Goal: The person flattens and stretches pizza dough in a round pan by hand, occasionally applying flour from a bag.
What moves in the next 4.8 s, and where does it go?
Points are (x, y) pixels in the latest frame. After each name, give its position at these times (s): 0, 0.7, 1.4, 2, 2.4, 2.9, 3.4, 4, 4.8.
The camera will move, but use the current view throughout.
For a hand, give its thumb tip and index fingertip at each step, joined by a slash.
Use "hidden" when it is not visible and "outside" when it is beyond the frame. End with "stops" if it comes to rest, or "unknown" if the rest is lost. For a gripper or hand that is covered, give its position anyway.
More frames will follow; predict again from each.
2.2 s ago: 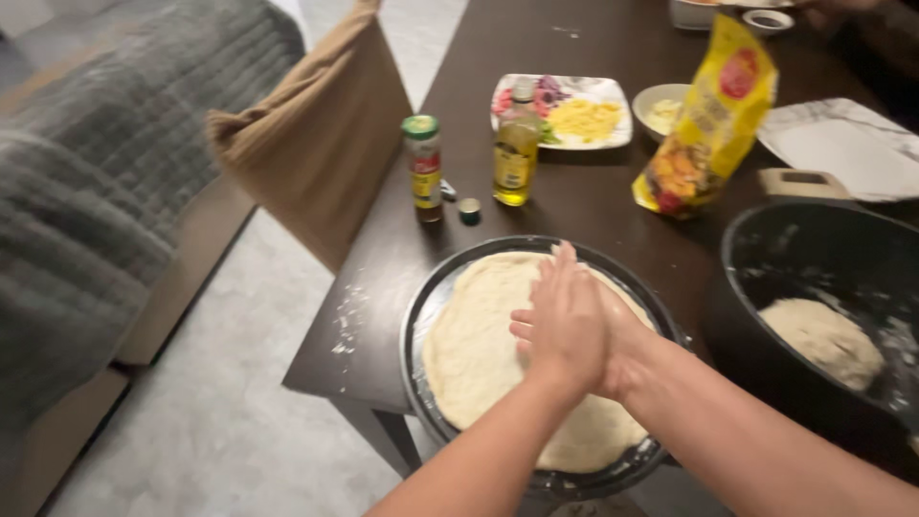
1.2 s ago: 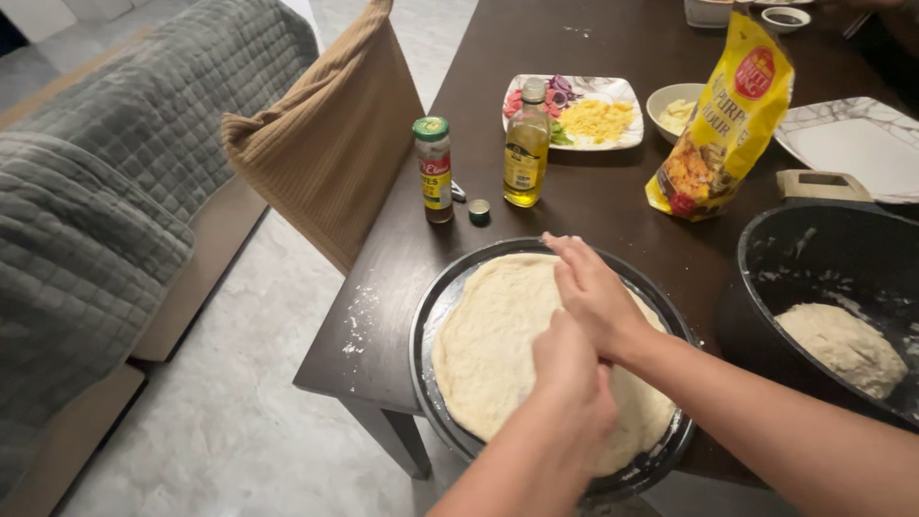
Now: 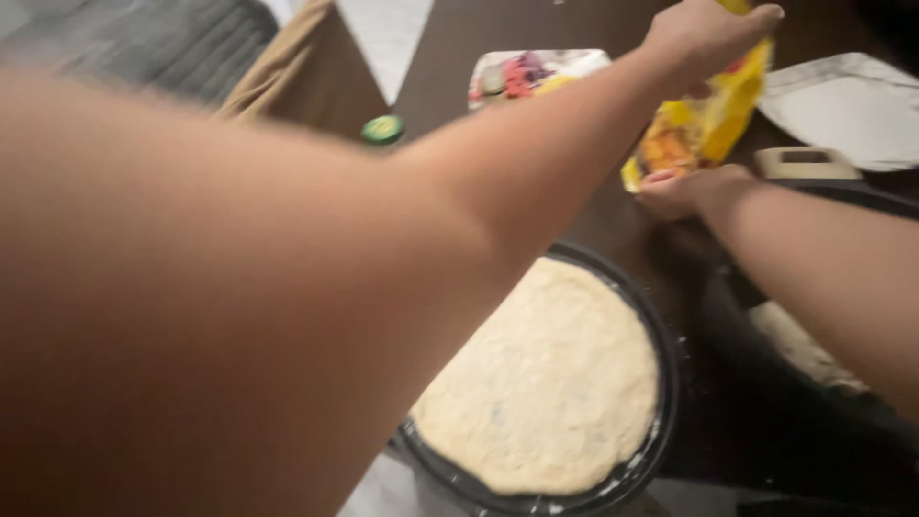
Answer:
yellow flour bag: (711, 108) (731, 98) (690, 118) (644, 142) (714, 114) (627, 185) stops
left hand: (788, 5)/(733, 53) (693, 84)/(675, 91) (524, 205)/(557, 181) (529, 215)/(569, 194) (495, 209)/(543, 201) (476, 242)/(495, 229) (460, 304)/(446, 286) (466, 377)/(434, 327) (405, 346)/(405, 312)
right hand: (710, 174)/(687, 172) (756, 137)/(694, 141) (686, 152)/(681, 138) (654, 161)/(645, 154) (735, 163)/(703, 144) (499, 222)/(482, 238) (485, 300)/(451, 300) (454, 336)/(455, 287) (460, 360)/(466, 351)

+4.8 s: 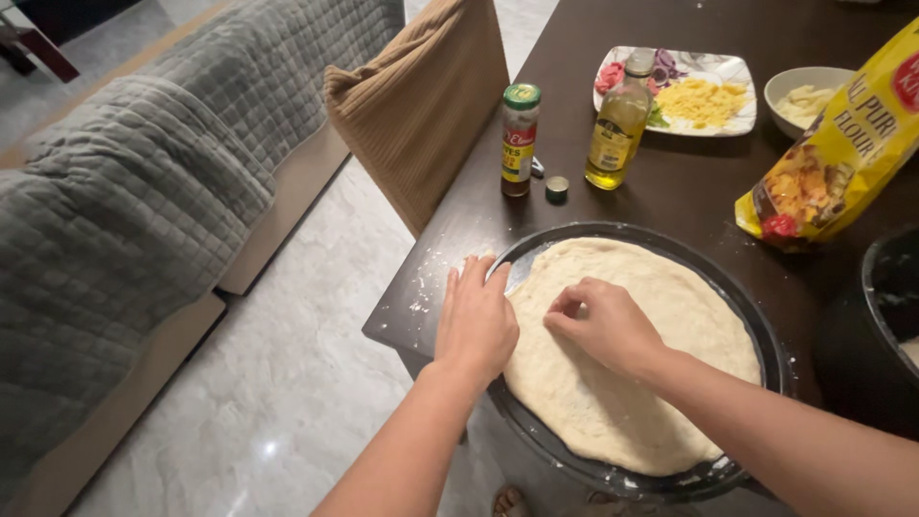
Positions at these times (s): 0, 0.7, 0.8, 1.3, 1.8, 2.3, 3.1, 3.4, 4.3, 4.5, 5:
yellow flour bag: (843, 151) (843, 151) (843, 151) (843, 151) (843, 151) (818, 101) outside outside outside outside outside
flattened pizza dough: (632, 356) (615, 354) (616, 355) (616, 345) (645, 313) stops
left hand: (500, 298)/(502, 267) (496, 301)/(469, 271) (510, 296)/(479, 265) (561, 298)/(557, 253) (869, 84)/(804, 99) (839, 24)/(807, 17) outside outside outside outside outside
right hand: (550, 322)/(554, 316) (501, 291)/(521, 252) (529, 249)/(534, 237) (627, 265)/(614, 235) (771, 242)/(750, 228) (774, 169)/(713, 156) outside outside outside outside outside

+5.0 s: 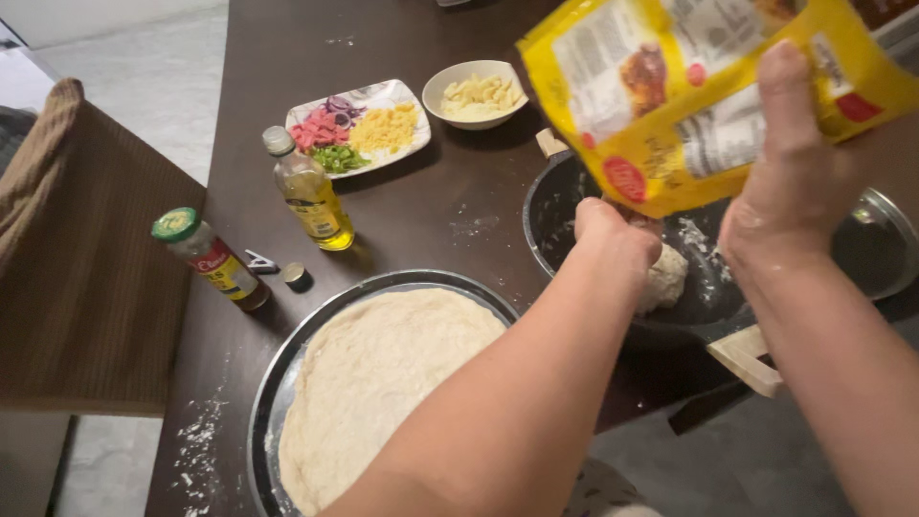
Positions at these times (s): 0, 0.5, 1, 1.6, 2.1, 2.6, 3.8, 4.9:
yellow flour bag: (696, 93) (715, 98) (665, 54) (449, 112) (464, 144) (456, 124) stops
left hand: (608, 191)/(629, 164) (617, 194)/(643, 166) (507, 102)/(503, 78) (377, 99)/(371, 76) (402, 131)/(399, 105) (464, 139)/(496, 101) (560, 185)/(567, 167) (546, 190)/(552, 180)
right hand: (767, 73)/(843, 40) (817, 58)/(862, 42) (752, 17)/(758, 24) (360, 172)/(360, 171) (402, 163)/(416, 144) (531, 144)/(502, 121) (609, 117)/(614, 102) (632, 112)/(618, 130)

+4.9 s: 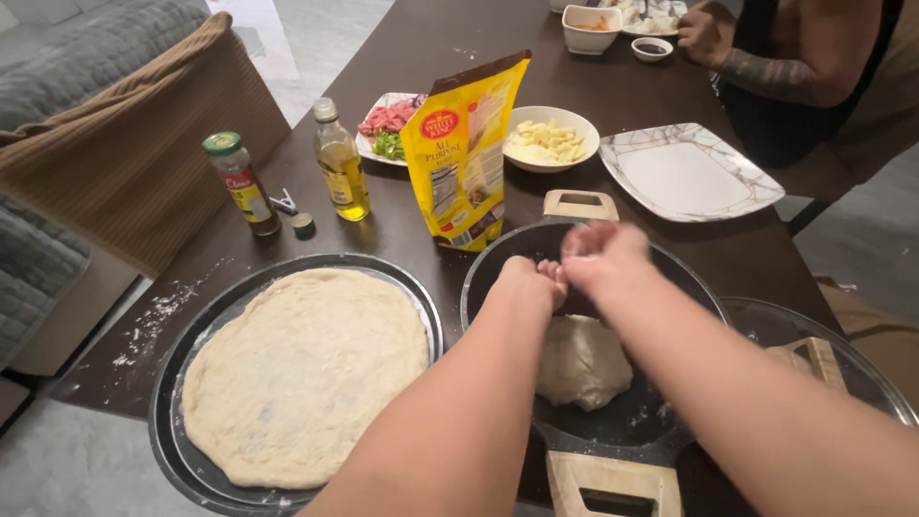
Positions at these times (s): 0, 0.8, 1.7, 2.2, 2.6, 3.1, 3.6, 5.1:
flattened pizza dough: (306, 375) (306, 375) (306, 375) (306, 375) (306, 375) (384, 338) (344, 383) (344, 390)
left hand: (528, 256)/(535, 249) (527, 224)/(549, 224) (598, 232)/(599, 254) (519, 234)/(561, 224) (502, 202)/(484, 233) (316, 306)/(308, 265) (239, 350)/(225, 296) (230, 333)/(240, 294)
right hand: (600, 213)/(576, 224) (623, 228)/(578, 233) (576, 222)/(551, 239) (660, 255)/(620, 240) (640, 226)/(646, 244) (341, 264)/(344, 248) (270, 327)/(275, 280) (267, 315)/(275, 279)

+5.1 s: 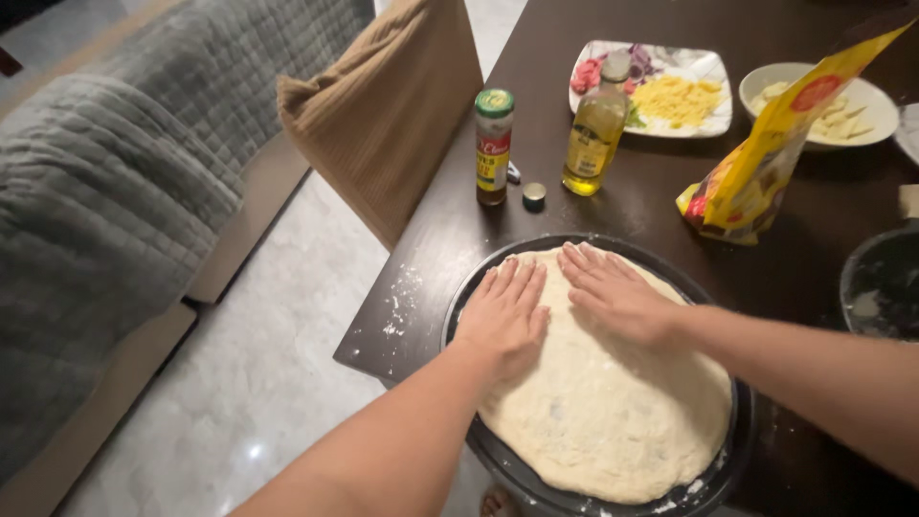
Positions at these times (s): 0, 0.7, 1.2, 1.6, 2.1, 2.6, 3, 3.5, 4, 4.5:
flattened pizza dough: (596, 373) (596, 376) (593, 369) (575, 364) (575, 364) (575, 366) (584, 362) (592, 363) (588, 351) (579, 349)
left hand: (542, 310)/(535, 267) (581, 323)/(570, 274) (576, 319)/(565, 270) (559, 312)/(547, 263) (556, 310)/(544, 262) (583, 343)/(555, 297) (584, 358)/(552, 311) (442, 337)/(441, 313) (430, 318)/(433, 305) (421, 316)/(428, 299)
right hand: (577, 295)/(566, 253) (614, 330)/(608, 282) (606, 345)/(610, 293) (598, 342)/(581, 308) (600, 337)/(605, 286) (597, 343)/(588, 295) (599, 356)/(590, 304) (511, 339)/(503, 294) (481, 310)/(487, 266) (476, 321)/(472, 278)

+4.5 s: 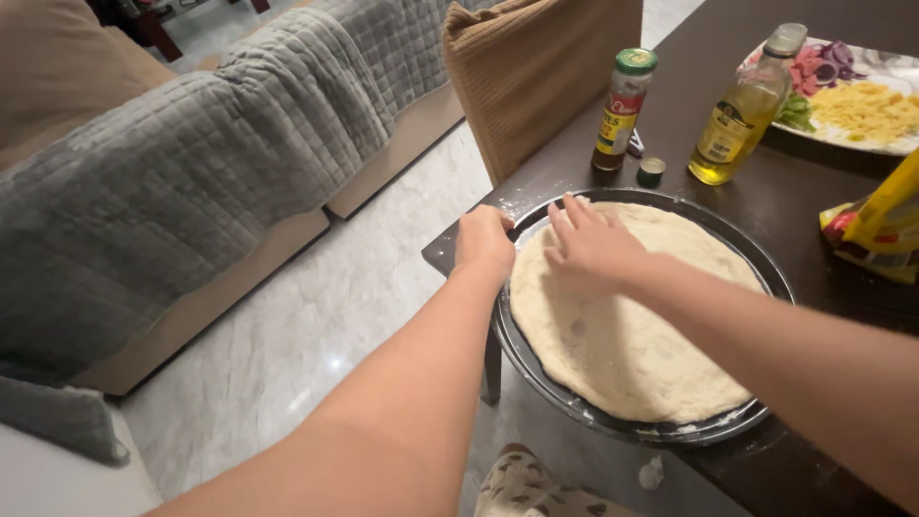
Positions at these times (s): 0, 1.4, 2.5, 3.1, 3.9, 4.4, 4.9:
left hand: (497, 232)/(508, 222) (500, 236)/(508, 220) (484, 286)/(477, 282) (494, 277)/(484, 273) (497, 261)/(488, 256) (504, 260)/(491, 255) (496, 257)/(484, 253)
right hand: (545, 257)/(555, 223) (532, 309)/(519, 267) (532, 328)/(526, 286) (541, 348)/(535, 298) (555, 335)/(536, 298) (559, 345)/(533, 315) (548, 349)/(529, 303)

